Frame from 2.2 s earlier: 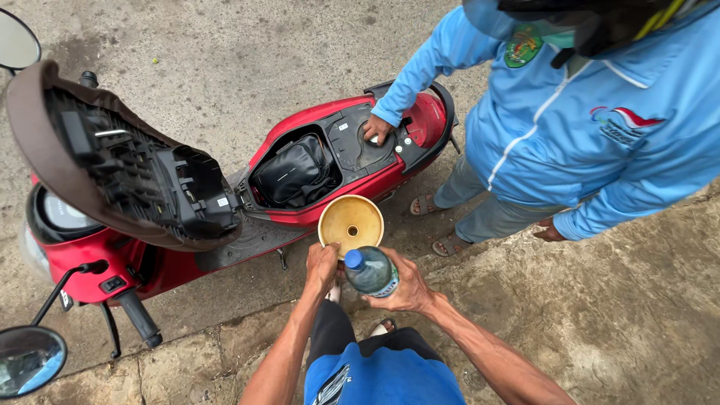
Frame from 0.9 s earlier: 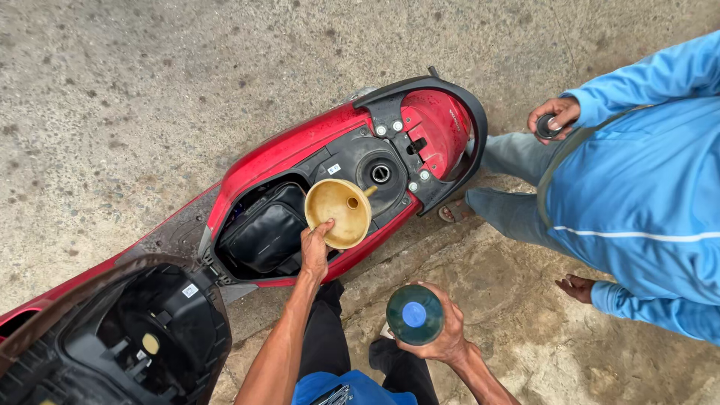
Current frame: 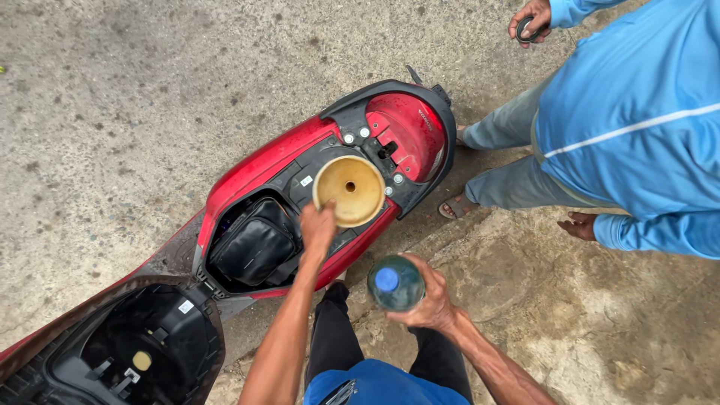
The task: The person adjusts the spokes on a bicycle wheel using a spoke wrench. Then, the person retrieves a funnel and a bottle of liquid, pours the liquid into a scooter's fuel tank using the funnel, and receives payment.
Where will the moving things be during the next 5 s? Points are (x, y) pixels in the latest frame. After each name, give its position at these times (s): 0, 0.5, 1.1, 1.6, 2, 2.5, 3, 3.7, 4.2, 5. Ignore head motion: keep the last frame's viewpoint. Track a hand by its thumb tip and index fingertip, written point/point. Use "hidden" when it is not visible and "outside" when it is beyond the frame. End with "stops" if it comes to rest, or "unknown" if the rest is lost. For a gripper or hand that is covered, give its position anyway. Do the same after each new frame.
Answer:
yellowish plastic funnel: (349, 191) (366, 199) (372, 203) (372, 203) (372, 203) (372, 203) (368, 196) (367, 180) stops
clear plastic Aqua bottle: (396, 285) (412, 257) (405, 275) (398, 285) (397, 273) (389, 268) (409, 250) (421, 240) stops
blue bottle cap: (386, 279) (407, 239) (393, 246) (392, 256) (382, 258) (360, 257) (331, 217) (331, 190) stops
left hand: (332, 195)/(329, 199) (361, 210)/(346, 205) (405, 249)/(420, 229) (412, 273)/(410, 249) (417, 261)/(387, 249) (382, 242)/(379, 244) (344, 203)/(333, 212) (338, 183)/(334, 191) stops
right hand: (385, 308)/(402, 254) (394, 275)/(421, 233) (392, 298)/(397, 242) (378, 309)/(388, 248) (371, 285)/(402, 238) (367, 286)/(395, 242) (391, 266)/(418, 230) (408, 247)/(425, 211) (412, 252)/(429, 214) (415, 251)/(430, 215)

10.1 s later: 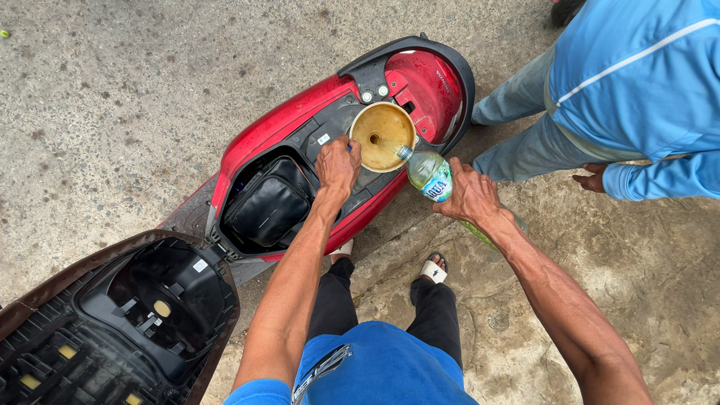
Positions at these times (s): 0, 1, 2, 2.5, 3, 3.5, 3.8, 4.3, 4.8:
clear plastic Aqua bottle: (452, 196) (454, 196) (454, 195) (455, 195) (456, 194) (457, 194) (459, 193) (465, 191) (472, 186)

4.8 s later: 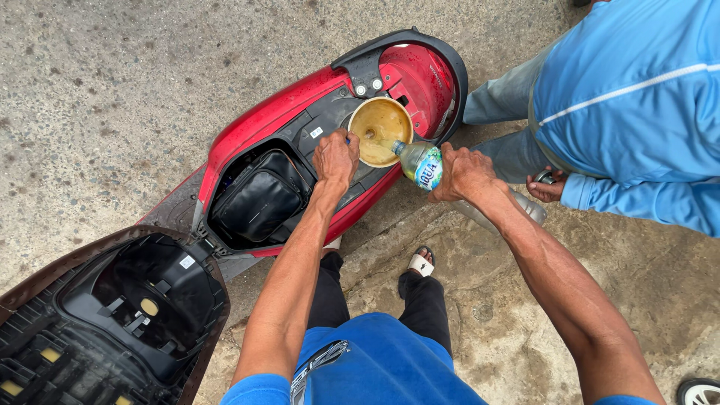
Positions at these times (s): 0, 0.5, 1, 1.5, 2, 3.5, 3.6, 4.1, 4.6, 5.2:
clear plastic Aqua bottle: (465, 181) (473, 170) (481, 152) (475, 149) (467, 155) (421, 231) (421, 239) (405, 227) (372, 238) (376, 246)
blue bottle cap: (348, 141) (351, 140) (352, 142) (349, 142) (352, 145) (374, 173) (374, 178) (357, 176) (373, 184) (383, 191)
left hand: (355, 126)/(350, 133) (359, 124)/(352, 130) (359, 125)/(353, 129) (358, 123)/(352, 136) (363, 124)/(354, 139) (365, 138)/(399, 164) (365, 142)/(398, 172) (368, 177)/(359, 157) (382, 195)/(366, 175) (399, 207)/(389, 165)
right hand: (431, 203)/(449, 157) (437, 195)/(448, 143) (445, 181)/(446, 141) (439, 179)/(441, 126) (429, 176)/(433, 127) (401, 241)/(412, 195) (403, 247)/(402, 211) (389, 243)/(394, 202) (377, 194)/(373, 171) (386, 205)/(390, 176)

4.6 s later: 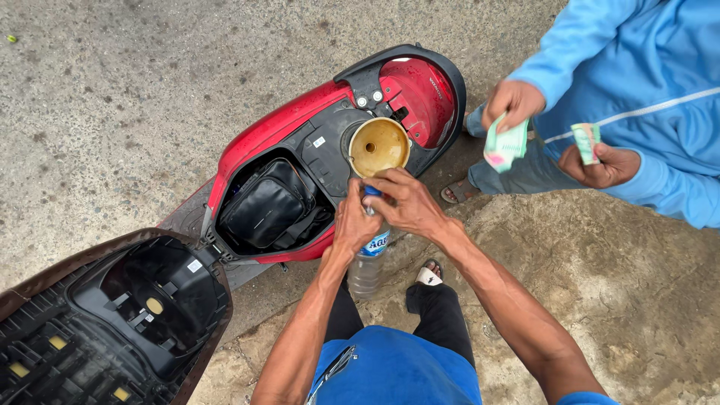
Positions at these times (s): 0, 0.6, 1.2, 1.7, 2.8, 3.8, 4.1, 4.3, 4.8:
yellowish plastic funnel: (379, 147) (379, 147) (379, 147) (380, 147) (466, 250) outside outside outside outside
clear plastic Aqua bottle: (370, 244) (374, 252) (363, 245) (340, 246) (428, 306) outside outside outside outside
blue bottle cap: (371, 191) (382, 198) (356, 196) (325, 203) (450, 276) outside outside outside outside
green 20000 banknote: (506, 143) (506, 143) (507, 191) hidden hidden hidden hidden hidden outside
left hand: (381, 202)/(366, 183) (397, 214)/(387, 173) (375, 203)/(365, 188) (343, 206)/(331, 192) (461, 287)/(459, 260) outside outside outside outside
right hand: (375, 200)/(372, 178) (385, 211)/(390, 183) (496, 190)/(500, 185) (385, 158)/(388, 175) (471, 254)/(474, 262) outside outside outside outside

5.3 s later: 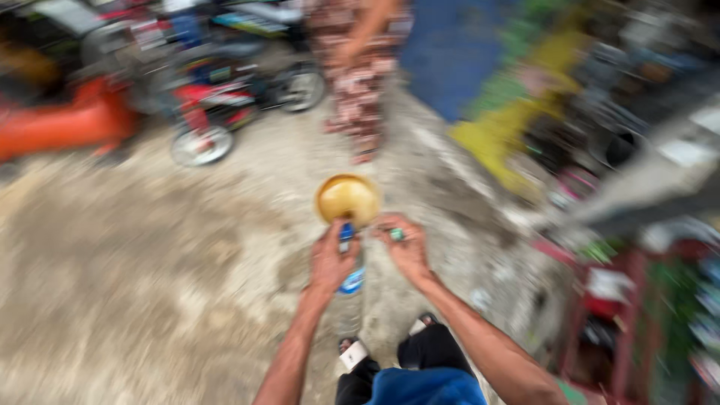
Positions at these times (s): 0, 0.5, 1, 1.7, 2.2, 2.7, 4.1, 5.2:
yellowish plastic funnel: (347, 201) (559, 180) outside outside outside outside stops
clear plastic Aqua bottle: (350, 283) (474, 242) (627, 203) outside outside outside (645, 210) (711, 382)
blue bottle cap: (347, 231) (509, 198) (671, 156) outside outside outside (711, 288) hidden
green 20000 banknote: (396, 234) hidden hidden outside outside hidden outside hidden
left hand: (358, 234)/(351, 218) (519, 212)/(518, 198) (687, 172)/(685, 158) outside outside outside (669, 281)/(714, 280) (645, 287)/(669, 273)
right hand: (373, 227)/(368, 213) (549, 220)/(552, 211) outside outside outside outside (697, 292)/(716, 288) outside

